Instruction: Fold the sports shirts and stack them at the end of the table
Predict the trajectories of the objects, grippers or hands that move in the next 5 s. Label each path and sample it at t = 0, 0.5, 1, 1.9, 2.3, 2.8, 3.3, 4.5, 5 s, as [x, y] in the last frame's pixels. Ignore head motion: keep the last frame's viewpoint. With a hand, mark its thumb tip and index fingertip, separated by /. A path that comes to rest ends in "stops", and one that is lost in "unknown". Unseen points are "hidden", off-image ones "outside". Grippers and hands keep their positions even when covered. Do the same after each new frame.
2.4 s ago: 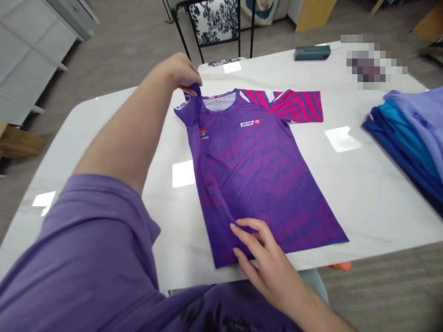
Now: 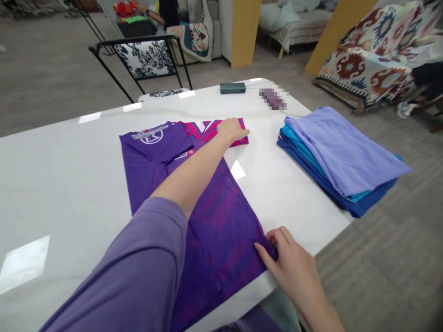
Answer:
purple sports shirt with pink stripes: [206, 203] [207, 203] [163, 223] [171, 205] [170, 210] [146, 252] [156, 283] [163, 217] [174, 211]
right hand: [260, 243]/[267, 245] [262, 251]/[258, 235] [197, 321]/[178, 323] [205, 271]/[189, 243] [203, 287]/[193, 249] [209, 330]/[196, 295] outside [158, 180]/[162, 160] [181, 173]/[195, 164]

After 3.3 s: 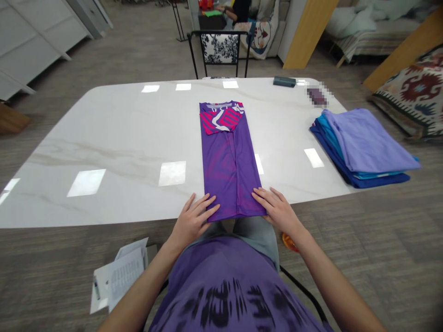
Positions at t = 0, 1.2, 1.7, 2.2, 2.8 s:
purple sports shirt with pink stripes: [228, 157] [225, 143] [227, 147] [262, 133] [379, 136]
left hand: [210, 219]/[223, 205] [215, 128]/[216, 116] [209, 125]/[196, 124] [249, 124]/[240, 121] [361, 113]/[353, 114]
right hand: [263, 210]/[252, 194] [230, 120]/[232, 111] [239, 124]/[248, 123] [291, 118]/[293, 114] [409, 103]/[421, 98]

